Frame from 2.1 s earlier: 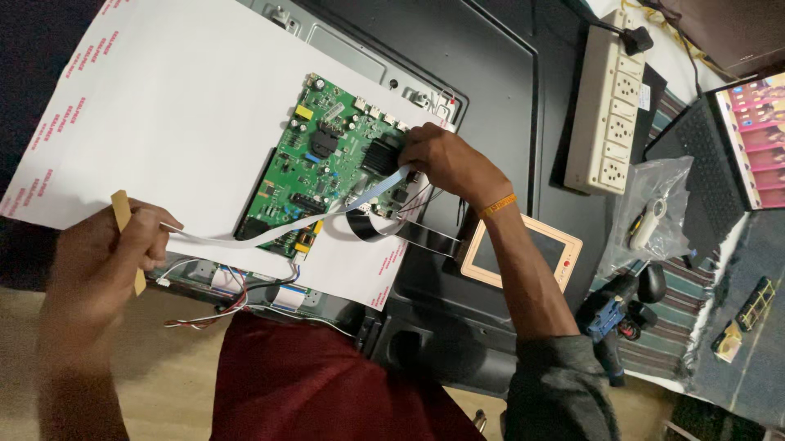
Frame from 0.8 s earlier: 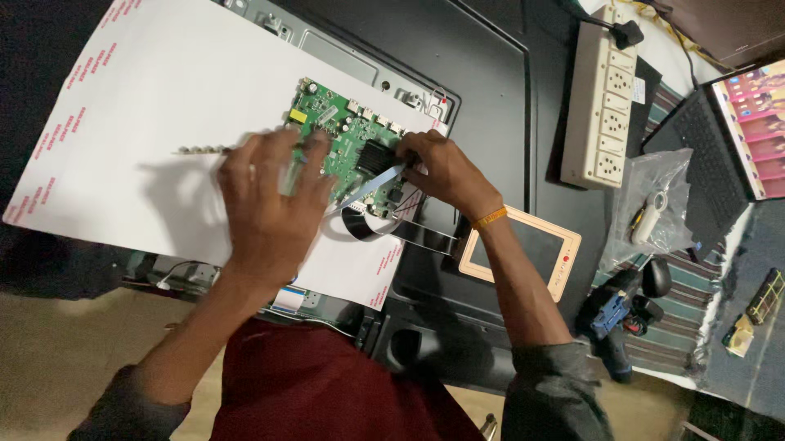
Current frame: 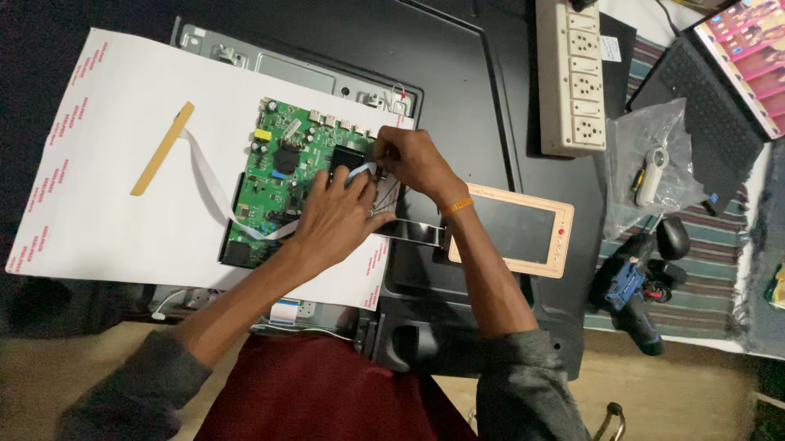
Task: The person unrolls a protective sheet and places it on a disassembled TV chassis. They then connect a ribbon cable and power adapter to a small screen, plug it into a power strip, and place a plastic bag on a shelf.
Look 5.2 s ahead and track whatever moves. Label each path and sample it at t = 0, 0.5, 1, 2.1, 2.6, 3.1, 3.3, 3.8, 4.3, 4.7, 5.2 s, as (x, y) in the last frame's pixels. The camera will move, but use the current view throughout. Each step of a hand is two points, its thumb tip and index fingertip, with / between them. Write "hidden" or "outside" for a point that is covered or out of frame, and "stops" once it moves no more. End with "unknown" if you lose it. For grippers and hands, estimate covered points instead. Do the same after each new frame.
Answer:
ribbon cable with button strip board: (235, 224) (236, 227) (236, 231) (208, 209) (201, 203) (239, 251) (244, 254) (248, 261) (236, 260) (226, 265) (229, 257)
left hand: (392, 218)/(367, 184) (385, 205)/(368, 187) (378, 210)/(366, 193) (353, 184)/(363, 180) (354, 186)/(356, 182) (355, 176)/(350, 171) (353, 191)/(351, 175) (339, 184)/(350, 172) (350, 184)/(342, 182) (343, 186)/(335, 184) (341, 185)/(333, 179)
right hand: (383, 161)/(381, 154) (380, 161)/(385, 153) (383, 163)/(375, 160) (401, 229)/(405, 221) (389, 236)/(393, 227) (390, 235)/(394, 228) (390, 237)/(394, 228) (388, 239)/(392, 230) (386, 240)/(388, 231) stops

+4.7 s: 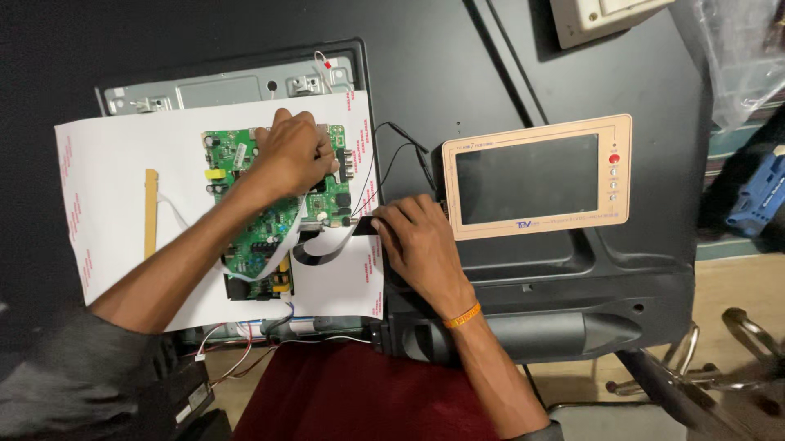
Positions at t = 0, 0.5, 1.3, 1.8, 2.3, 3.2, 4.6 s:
ribbon cable with button strip board: (258, 277) (260, 267) (284, 259) (228, 237) (243, 258) (311, 280) (296, 287)
small peach-framed screen: (536, 178) (536, 178) (536, 178) (536, 178) (536, 178) (536, 178) (516, 153)
left hand: (334, 168)/(323, 169) (335, 165)/(321, 163) (355, 172)/(345, 153) (332, 169)/(305, 139) (170, 252)/(157, 256) (369, 320)/(364, 292) (458, 155)/(436, 156)
right hand: (377, 224)/(379, 215) (375, 226)/(375, 218) (386, 213)/(386, 205) (393, 202)/(393, 195) (397, 192)/(400, 186) (489, 264)/(489, 253) (607, 144)/(612, 131)

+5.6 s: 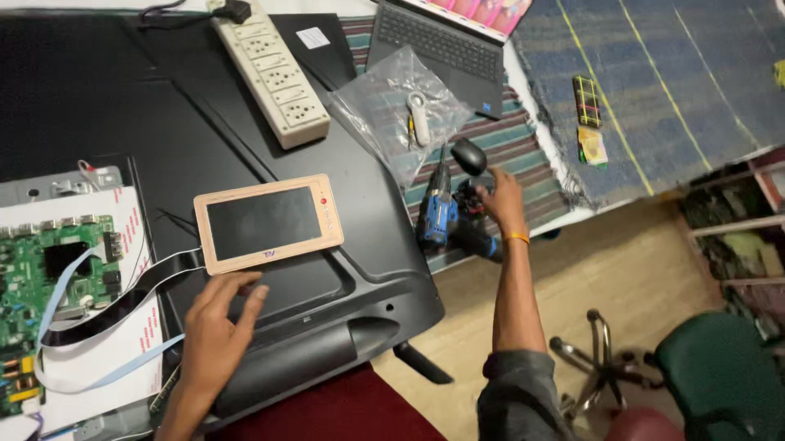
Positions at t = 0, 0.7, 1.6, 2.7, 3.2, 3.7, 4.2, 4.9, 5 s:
black power adapter with cord: (476, 200) (517, 170) (380, 208) (365, 214) (379, 206) (445, 103) (286, 85) (250, 105) (249, 105)
left hand: (264, 293)/(256, 279) (335, 276)/(331, 262) (349, 221)/(343, 215) (336, 219)/(324, 224) (229, 200)/(237, 212) unknown
right hand: (476, 187)/(486, 166) (503, 166)/(520, 156) (355, 216)/(371, 189) (347, 224)/(358, 198) (363, 217)/(369, 191) (418, 109)/(437, 85) (298, 113)/(272, 73) (300, 126)/(293, 116) (310, 223)/(300, 206)

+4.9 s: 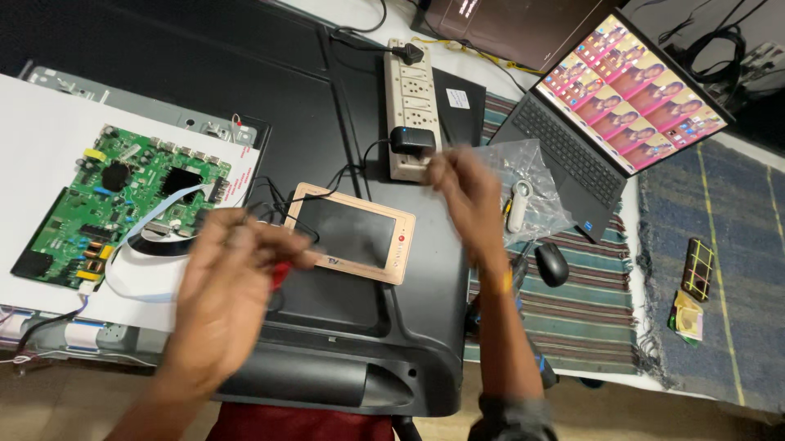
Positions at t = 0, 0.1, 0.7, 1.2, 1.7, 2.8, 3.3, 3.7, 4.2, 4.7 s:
small peach-framed screen: (350, 233) (350, 233) (350, 233) (343, 236) (339, 238) (339, 251) (341, 251) (344, 250) (343, 248) (350, 242)
left hand: (245, 236)/(260, 224) (309, 242)/(318, 236) (335, 273)/(332, 270) (308, 273)/(310, 183) (303, 278)/(297, 183) (303, 283)/(291, 206) (303, 282)/(292, 206) (303, 284)/(293, 208) (305, 282)/(293, 207) (303, 281)/(307, 191)
right hand: (428, 171)/(425, 160) (393, 261)/(393, 240) (624, 234)/(622, 234) (346, 158)/(343, 146) (319, 166)/(310, 157) (313, 187)/(304, 181) (309, 190)/(303, 188) (306, 189)/(297, 179) (313, 194)/(306, 188) (402, 186)/(402, 173)

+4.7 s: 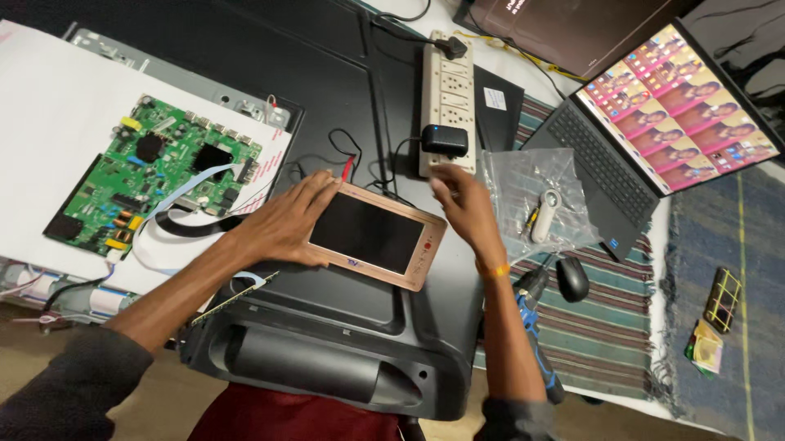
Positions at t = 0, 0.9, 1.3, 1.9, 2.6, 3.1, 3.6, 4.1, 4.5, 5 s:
small peach-framed screen: (373, 235) (374, 205) stops
clear plastic bag: (536, 202) (536, 202) (536, 202) (536, 202) (536, 202) (536, 202) (536, 202) (520, 210) (500, 250) (404, 416)
white magnifier and small screwdriver: (545, 216) (545, 216) (545, 216) (545, 216) (545, 216) (547, 211) (545, 207) (480, 236) (482, 250) (552, 332)
left hand: (322, 268)/(335, 179) (326, 239)/(340, 146) (329, 225)/(335, 146) (337, 366)/(345, 323) (338, 369)/(347, 327) (338, 360)/(345, 322) (354, 357)/(360, 323) (338, 342)/(340, 313) (371, 345)/(364, 296) (368, 392)/(377, 368)
right hand: (432, 184)/(432, 169) (444, 219)/(432, 211) (447, 232)/(443, 223) (435, 342)/(435, 332) (436, 331)/(437, 321) (536, 212)/(561, 207) (529, 203)/(551, 204) (473, 254)/(484, 241) (471, 276)/(489, 257) (537, 354)/(553, 345)

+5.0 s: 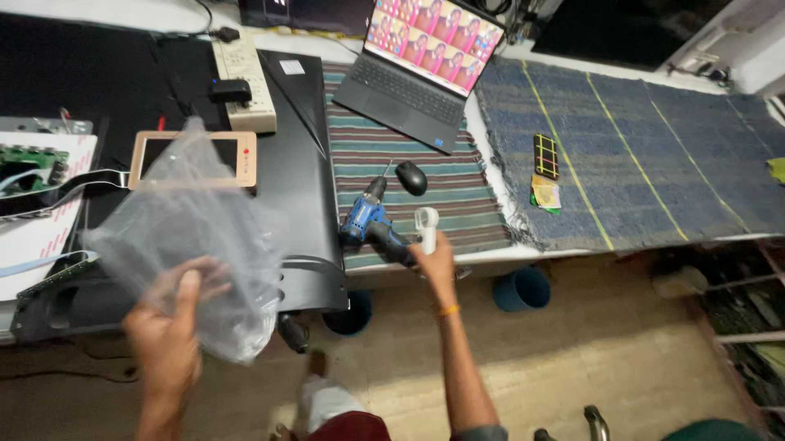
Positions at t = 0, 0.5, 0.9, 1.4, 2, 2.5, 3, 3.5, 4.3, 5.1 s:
clear plastic bag: (190, 245) (416, 270) (406, 298) (375, 287) (348, 333) (335, 321) (312, 314) (354, 292) (543, 317) (716, 337)
white magnifier and small screwdriver: (427, 230) (447, 223) (459, 217) (459, 217) (459, 217) (459, 217) (459, 217) (459, 217) (459, 217) hidden
left hand: (197, 276)/(209, 262) (371, 365)/(381, 334) (332, 315)/(286, 279) (316, 317)/(323, 302) (267, 347)/(284, 341) (283, 355)/(280, 329) (262, 354)/(271, 340) (325, 358)/(316, 326) (470, 321)/(473, 313) (636, 329)/(630, 334)
right hand: (408, 243)/(419, 233) (425, 247)/(452, 195) (426, 305)/(422, 297) (433, 268)/(422, 271) (418, 274)/(396, 275) (396, 299)/(392, 288) (431, 281)/(397, 271) (397, 308)/(394, 290) (528, 340)/(517, 332) (707, 377)/(704, 364)

